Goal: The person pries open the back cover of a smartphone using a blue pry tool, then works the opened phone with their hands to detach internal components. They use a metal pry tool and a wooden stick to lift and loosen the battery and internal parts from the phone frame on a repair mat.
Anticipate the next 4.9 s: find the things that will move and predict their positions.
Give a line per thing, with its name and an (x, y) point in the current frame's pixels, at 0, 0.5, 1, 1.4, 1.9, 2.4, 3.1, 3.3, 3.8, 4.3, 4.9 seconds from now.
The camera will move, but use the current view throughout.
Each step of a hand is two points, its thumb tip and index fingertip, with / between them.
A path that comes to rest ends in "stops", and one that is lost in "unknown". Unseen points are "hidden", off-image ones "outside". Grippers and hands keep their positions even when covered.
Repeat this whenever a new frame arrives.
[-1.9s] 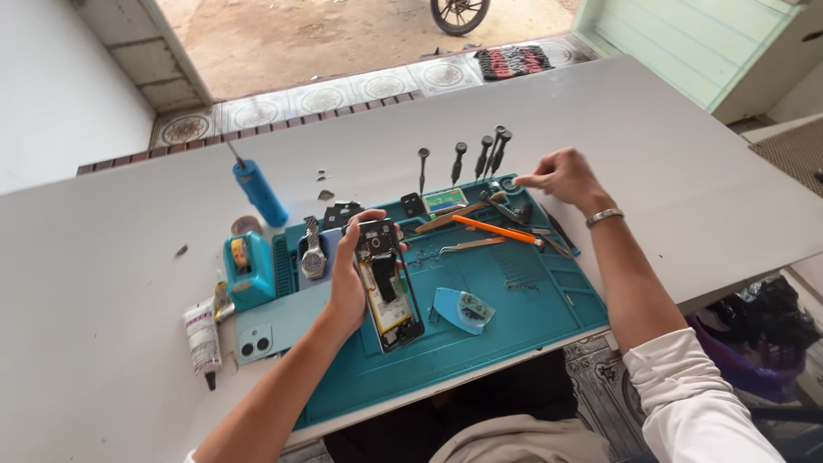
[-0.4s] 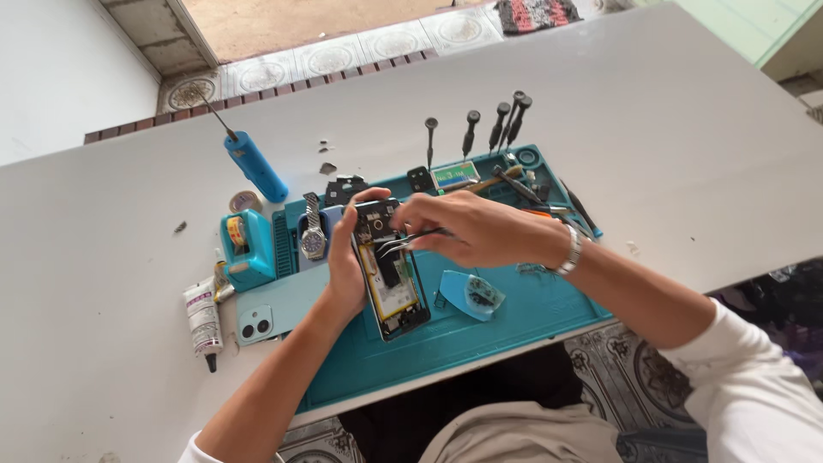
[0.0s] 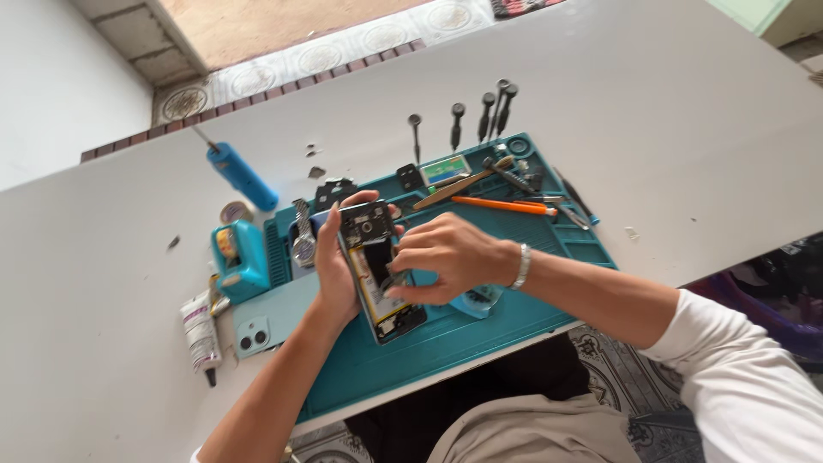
opened smartphone body with yellow-edged battery: (382, 273) (380, 264) (357, 243) (363, 246) (368, 250) (371, 254) stops
phone back frame with black cover plate: (382, 270) (384, 261) (357, 241) (363, 244) (367, 247) (368, 248) stops
curved metal tweezers: (397, 274) (399, 242) (407, 200) (416, 232) (411, 238) (412, 242) (412, 247) (412, 246) (412, 242) (410, 238) (412, 232)
left hand: (331, 208)/(372, 195) (329, 203)/(364, 189) (283, 200)/(315, 175) (303, 192)/(325, 178) (314, 196)/(334, 183) (331, 198)/(341, 182) (342, 200)/(342, 184) stops
right hand: (396, 290)/(412, 272) (397, 237)/(415, 238) (404, 213)/(401, 209) (408, 253)/(423, 238) (409, 260)/(418, 241) (405, 264)/(422, 244) (403, 264)/(427, 250) (403, 261)/(429, 249) (403, 259)/(431, 247) (405, 254)/(435, 241) (406, 246)/(438, 234)

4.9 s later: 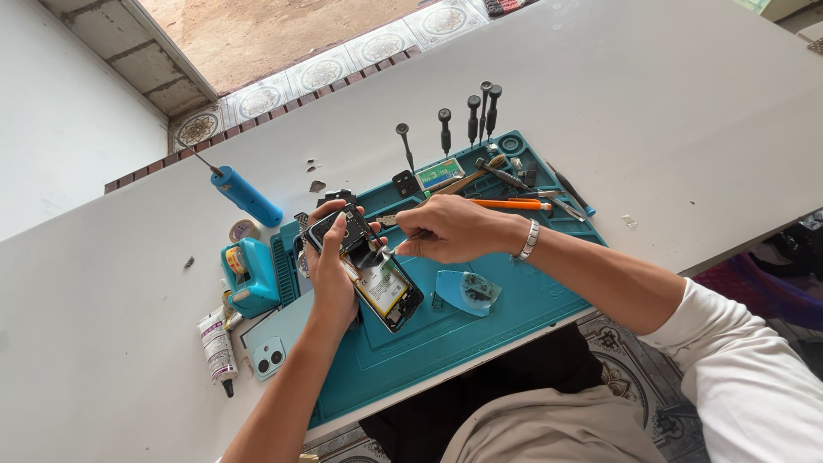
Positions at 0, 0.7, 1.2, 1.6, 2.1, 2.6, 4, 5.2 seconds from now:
phone back frame with black cover plate: (368, 265) (368, 265) (375, 263) (375, 260) (372, 260) (370, 261) (355, 290) (350, 297)
curved metal tweezers: (408, 243) (411, 261) (407, 252) (410, 250) (409, 252) (394, 229) (408, 262) (406, 322)
left hand: (339, 220)/(341, 203) (335, 219)/(341, 203) (322, 218)/(343, 200) (307, 220)/(337, 200) (307, 217)/(333, 212) (301, 219)/(337, 218) (264, 231)/(321, 241) (267, 229)/(325, 237)
right hand: (400, 257)/(431, 244) (411, 283)/(436, 257) (404, 269)/(409, 262) (402, 268)/(421, 263) (400, 275)/(387, 263) (398, 226)/(397, 249) (390, 281)/(388, 276) (385, 305)/(360, 298)

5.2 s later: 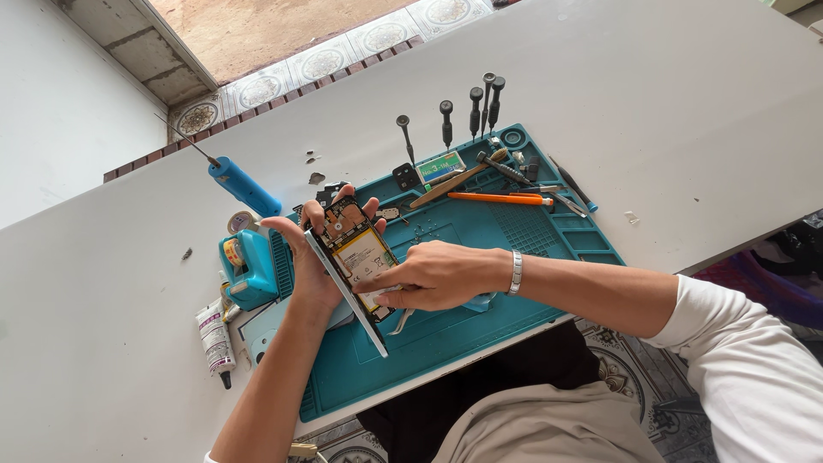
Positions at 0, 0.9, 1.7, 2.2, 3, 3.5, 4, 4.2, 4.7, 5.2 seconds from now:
curved metal tweezers: (403, 319) (404, 317) (408, 255) (386, 240) (373, 240) stops
left hand: (263, 221)/(321, 231) (272, 218)/(332, 214) (281, 214)/(321, 232) (282, 217)/(325, 232) (279, 214)/(326, 239) (281, 217)/(330, 241) stops
right hand: (381, 301)/(356, 293) (387, 304)/(370, 287) (397, 266)/(371, 251) (387, 255)/(375, 235) (389, 245)/(380, 237) stops

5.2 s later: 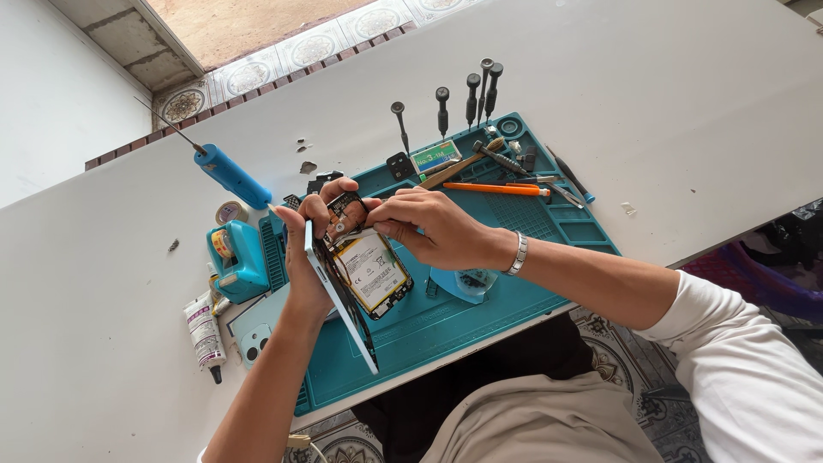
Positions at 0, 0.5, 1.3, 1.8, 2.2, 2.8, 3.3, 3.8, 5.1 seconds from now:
right hand: (381, 233)/(371, 227) (383, 235)/(373, 228) (381, 245)/(375, 233) (378, 247)/(379, 240) (376, 245)/(381, 238) (377, 243)/(377, 237) (378, 244)/(378, 238) (378, 245)/(380, 237) (385, 226)/(388, 221)

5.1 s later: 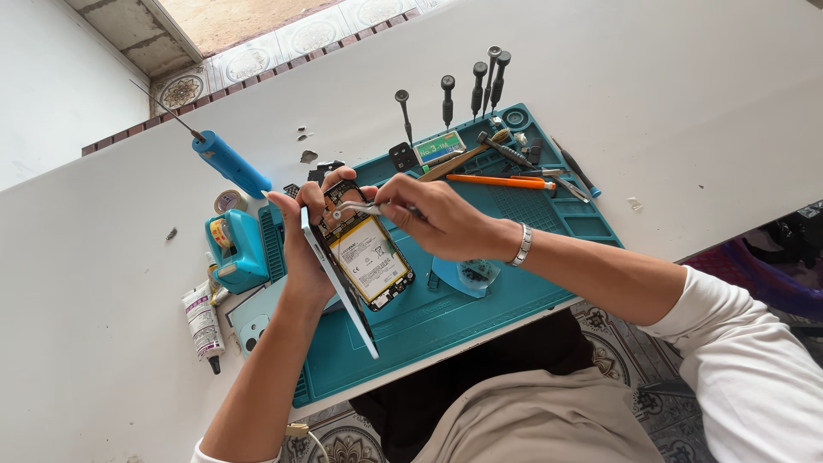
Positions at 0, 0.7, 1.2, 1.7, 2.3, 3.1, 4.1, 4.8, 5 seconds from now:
opened smartphone body with yellow-edged battery: (364, 247) (359, 239) (362, 256) (360, 250) (294, 228) (285, 226) (345, 248) (359, 249) (360, 247)
phone back frame with black cover plate: (339, 282) (346, 259) (361, 244) (374, 183) (377, 202) (377, 273) (382, 291) stops
curved metal tweezers: (369, 208) (388, 262) (391, 239) (402, 184) (401, 193) (402, 264) (392, 183) (434, 178) (430, 155)
orange craft knife: (499, 181) (499, 181) (499, 181) (499, 181) (499, 181) (499, 181) (499, 181) (484, 192) (480, 195)
dark gray precision screwdriver: (509, 152) (509, 152) (509, 152) (509, 152) (509, 152) (509, 152) (509, 152) (482, 174) (475, 180)
left hand: (266, 194)/(319, 221) (267, 195)/(314, 204) (271, 189)/(313, 207) (286, 195)/(312, 195) (184, 197)/(218, 189) (171, 196)/(211, 191) (274, 183)/(315, 184) (324, 205)/(368, 170) (323, 201)/(369, 167)
right hand: (384, 215)/(387, 210) (390, 288)/(382, 273) (390, 260)/(395, 258) (403, 197)/(416, 210) (399, 209)/(404, 224) (386, 280)/(445, 264) (398, 191)/(409, 191) (440, 187)/(440, 172) (442, 148)/(436, 137)

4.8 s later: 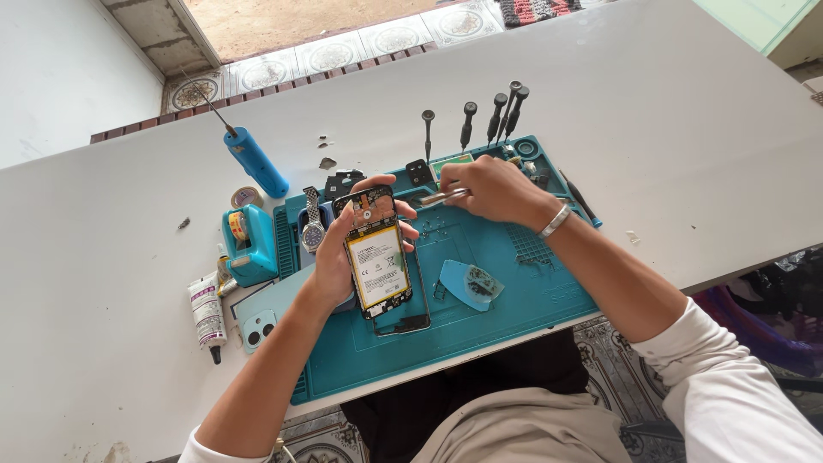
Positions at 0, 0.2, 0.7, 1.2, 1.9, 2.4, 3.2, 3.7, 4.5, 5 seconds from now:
curved metal tweezers: (444, 195) (443, 174) (518, 144) (486, 152) (452, 185) (468, 164) (466, 167) hidden hidden hidden
wooden toothbrush: (472, 175) (468, 176) (451, 130) (381, 180) (393, 199) (408, 180) (414, 191) (414, 161) (443, 108) (400, 147)
orange craft knife: (509, 207) (505, 208) (495, 212) (498, 227) (498, 227) (498, 227) (498, 227) (498, 227) (498, 227) hidden
dark gray precision screwdriver: (499, 192) (492, 197) (472, 210) (455, 222) (455, 222) (455, 222) (455, 222) (455, 222) (455, 222) hidden
left hand: (348, 207)/(390, 180) (348, 203)/(391, 177) (346, 205)/(388, 179) (314, 200)/(387, 178) (316, 202)/(389, 180) (318, 201)/(387, 179) (324, 196)/(387, 175) (325, 197)/(383, 174) (328, 200)/(392, 181) (337, 218)/(395, 190)
right hand: (449, 205)/(449, 190) (455, 168)/(450, 157) (481, 120)/(488, 117) (440, 172)/(444, 178) (422, 192)/(443, 207) (435, 173)/(458, 183) (434, 183)/(462, 187) (441, 160)/(462, 168) (444, 166)/(471, 162) (404, 220)/(438, 199)

